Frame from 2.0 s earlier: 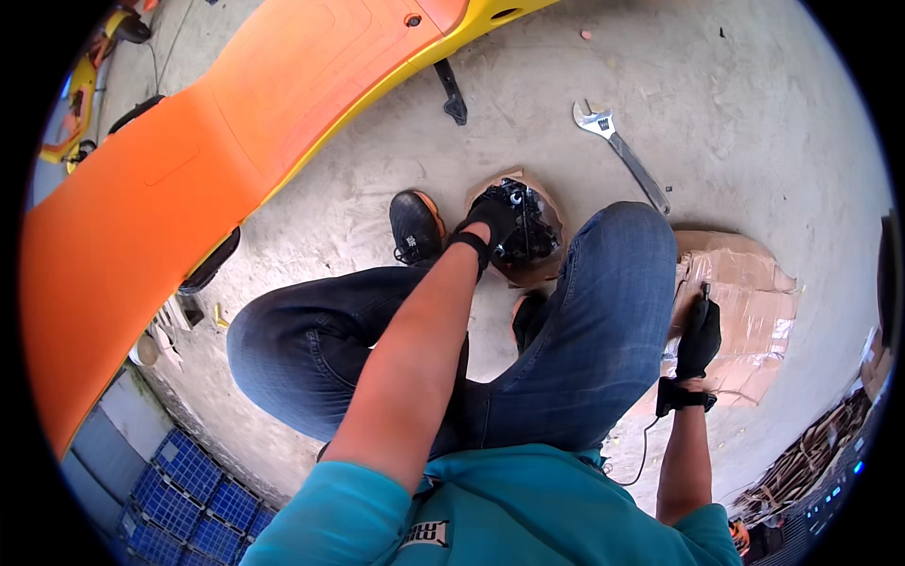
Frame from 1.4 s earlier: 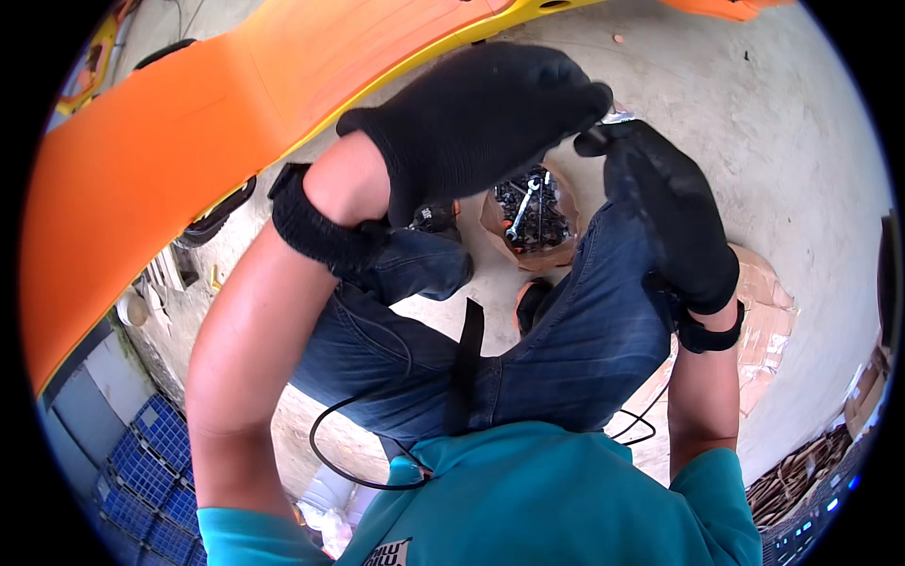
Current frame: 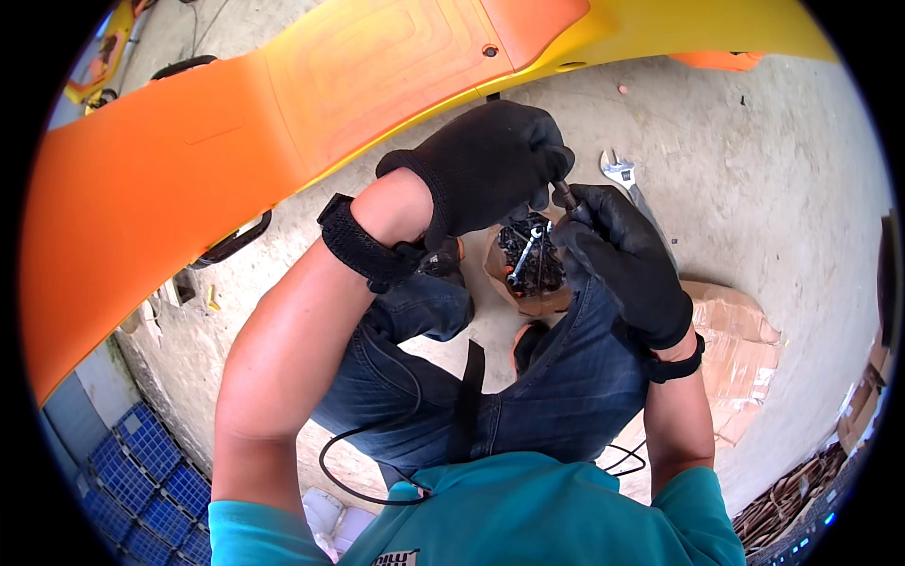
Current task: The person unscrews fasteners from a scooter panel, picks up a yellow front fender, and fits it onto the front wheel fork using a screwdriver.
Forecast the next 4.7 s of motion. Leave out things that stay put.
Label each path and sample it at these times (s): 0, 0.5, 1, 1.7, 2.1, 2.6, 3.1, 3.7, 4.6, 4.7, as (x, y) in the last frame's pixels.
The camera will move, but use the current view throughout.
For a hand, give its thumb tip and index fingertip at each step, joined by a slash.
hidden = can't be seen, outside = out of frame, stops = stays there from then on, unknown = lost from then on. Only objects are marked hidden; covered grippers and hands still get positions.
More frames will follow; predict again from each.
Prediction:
long dark bolt: (559, 184) (567, 192) hidden hidden (546, 103) hidden hidden hidden hidden hidden
left hand: (555, 163)/(546, 174) (572, 174)/(544, 187) (577, 185)/(563, 192) (604, 118)/(592, 135) (534, 62)/(545, 74) (528, 232)/(524, 227) (538, 285)/(534, 284) (538, 280)/(538, 277) (530, 260)/(521, 256) (529, 260)/(520, 255)
right hand: (575, 234)/(559, 202) (581, 212)/(572, 207) (578, 225)/(582, 217) (603, 152)/(574, 184) (577, 196)/(554, 203) (751, 219)/(742, 205) (719, 279)/(722, 279) stops

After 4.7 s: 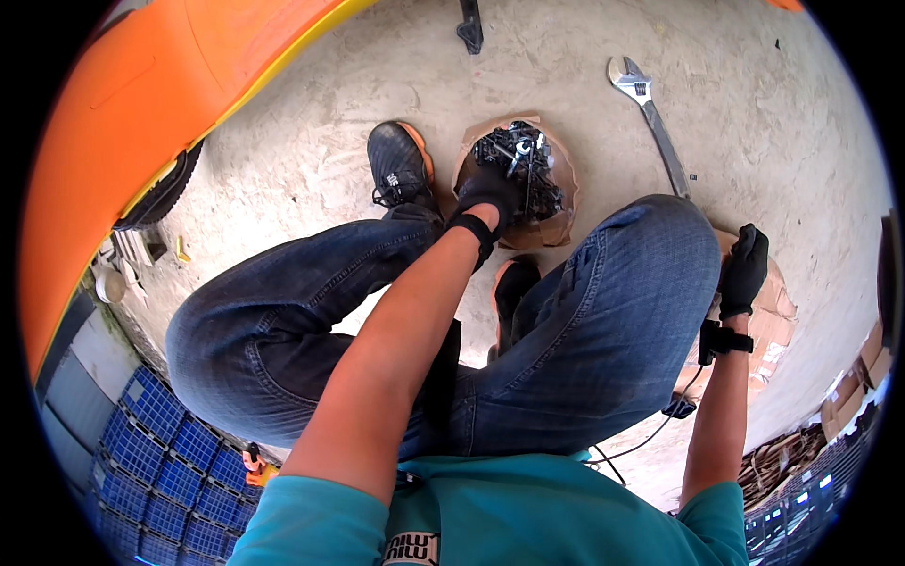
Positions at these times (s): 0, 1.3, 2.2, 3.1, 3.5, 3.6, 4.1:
left hand: (515, 182)/(505, 176) (510, 161)/(499, 150) (685, 110)/(684, 109) (678, 109)/(694, 137) (700, 144)/(715, 166) (703, 152)/(715, 168) (705, 190)/(702, 198)
right hand: (748, 229)/(743, 230) (747, 227)/(742, 228) (753, 214)/(746, 211) (703, 227)/(709, 159) (706, 245)/(728, 169) (703, 248)/(726, 175) (714, 256)/(736, 209)

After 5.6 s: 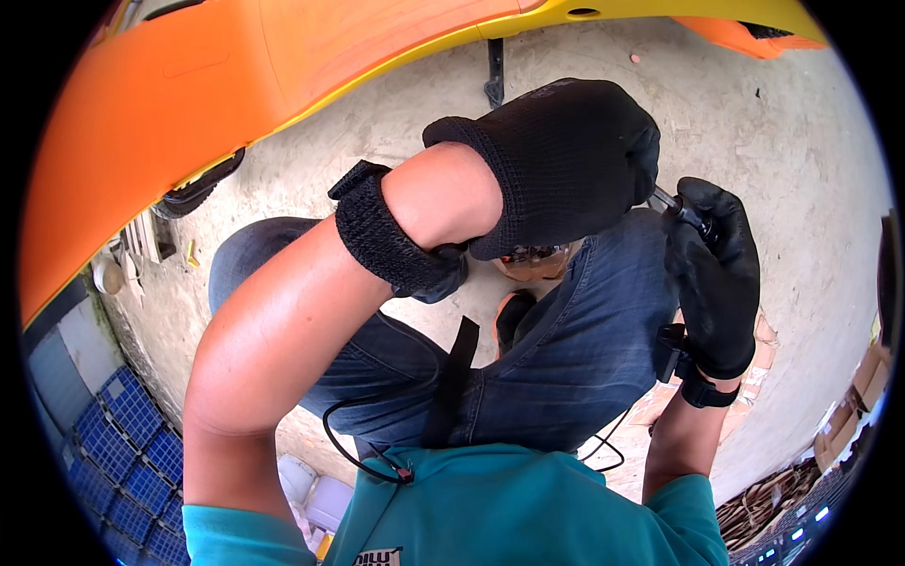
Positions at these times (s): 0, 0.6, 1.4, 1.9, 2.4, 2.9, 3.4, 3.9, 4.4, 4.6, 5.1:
small black-handled screwdriver: (683, 214) (699, 239) (679, 228) (673, 207) (678, 212) (678, 210) (697, 210) (716, 273) stops
small metal screw: (656, 191) hidden hidden (652, 185) (662, 184) (671, 183) (680, 183) hidden hidden hidden hidden
left hand: (634, 178)/(613, 170) (668, 212)/(661, 194) (649, 196)/(608, 201) (649, 172)/(608, 165) (644, 180)/(611, 173) (642, 172)/(604, 162) (651, 174)/(625, 169) (487, 233)/(490, 231) (526, 250)/(523, 242) (525, 246)/(523, 237) (530, 245)/(529, 243)
right hand: (680, 235)/(684, 190) (672, 243)/(678, 204) (649, 234)/(660, 192) (671, 222)/(666, 198) (666, 220)/(664, 198) (669, 225)/(664, 192) (712, 237)/(698, 209) (719, 285)/(726, 272) stops

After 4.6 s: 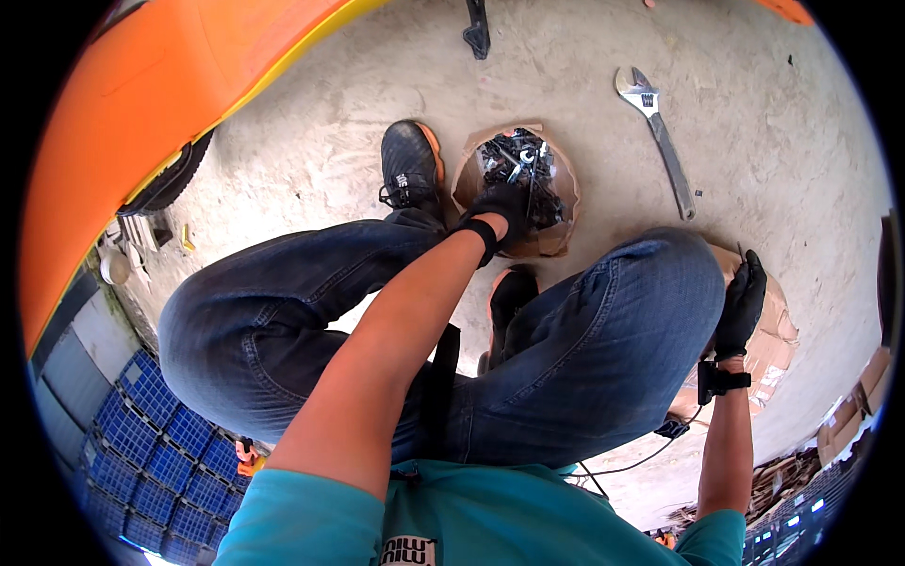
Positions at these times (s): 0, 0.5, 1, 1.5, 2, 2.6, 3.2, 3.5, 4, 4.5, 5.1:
small black-handled screwdriver: (741, 253) (743, 256) (743, 259) (744, 258) (741, 257) (735, 251) (734, 251) (758, 136) outside outside hidden
left hand: (523, 215)/(522, 204) (532, 211)/(531, 209) (534, 219)/(538, 215) (536, 213)/(535, 211) (548, 207)/(560, 204) (576, 120)/(583, 138) outside outside outside outside outside
right hand: (743, 270)/(750, 254) (743, 272)/(750, 255) (744, 271)/(750, 255) (745, 271)/(751, 256) (744, 269)/(749, 255) (738, 265)/(744, 253) (742, 257)/(743, 248) (781, 166)/(766, 132) outside outside unknown

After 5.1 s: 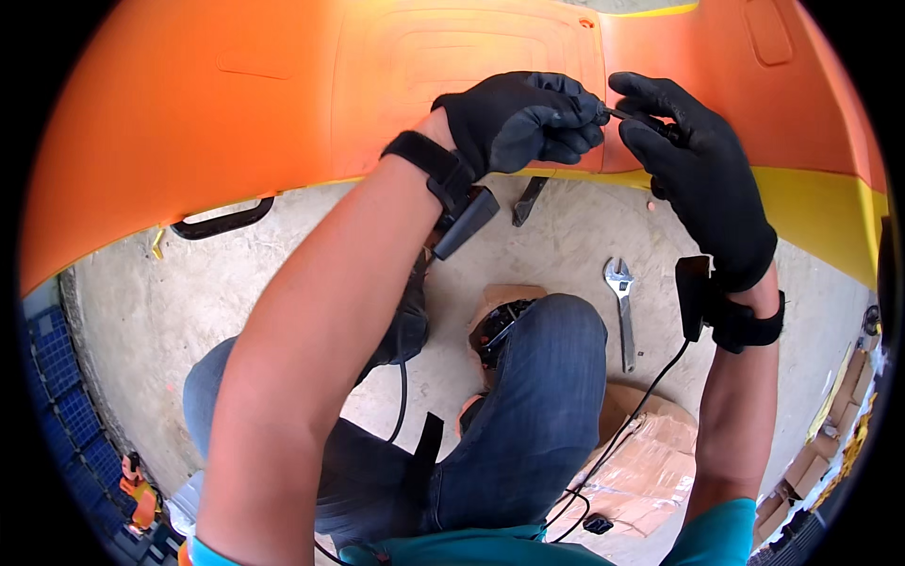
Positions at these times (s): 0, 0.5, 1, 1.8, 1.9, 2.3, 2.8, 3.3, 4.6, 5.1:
small black-handled screwdriver: (645, 123) (617, 65) (597, 24) hidden hidden hidden (605, 23) stops
short dark screw: (605, 110) (595, 58) (585, 21) hidden hidden hidden (596, 30) (592, 26) stops
left hand: (581, 100)/(602, 114) (579, 72)/(593, 75) (571, 51)/(565, 75) (554, 42)/(554, 63) (558, 44)/(554, 63) (556, 44)/(553, 63) (561, 42)/(545, 58) (560, 38)/(554, 65) stops
right hand: (635, 123)/(624, 93) (616, 77)/(597, 57) (600, 30)/(587, 21) (614, 39)/(611, 38) (614, 38)/(613, 38) (607, 35)/(614, 35) (609, 16)/(609, 5) (608, 14)/(617, 9) (605, 3)/outside (605, 8)/(614, 0)

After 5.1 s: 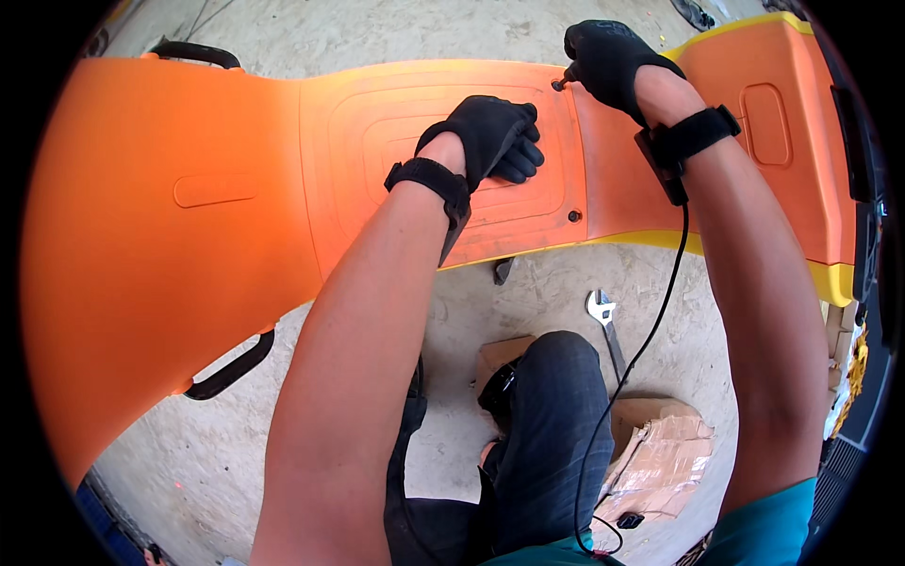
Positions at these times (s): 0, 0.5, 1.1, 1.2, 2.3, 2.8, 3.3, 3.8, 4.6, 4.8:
right hand: (574, 64)/(582, 54) (583, 67)/(589, 57) (579, 59)/(575, 42) (579, 61)/(574, 44) (582, 60)/(580, 44) (573, 57)/(575, 47) (578, 74)/(587, 57) (576, 61)/(580, 47) (592, 79)/(588, 64) (579, 62)/(579, 46)

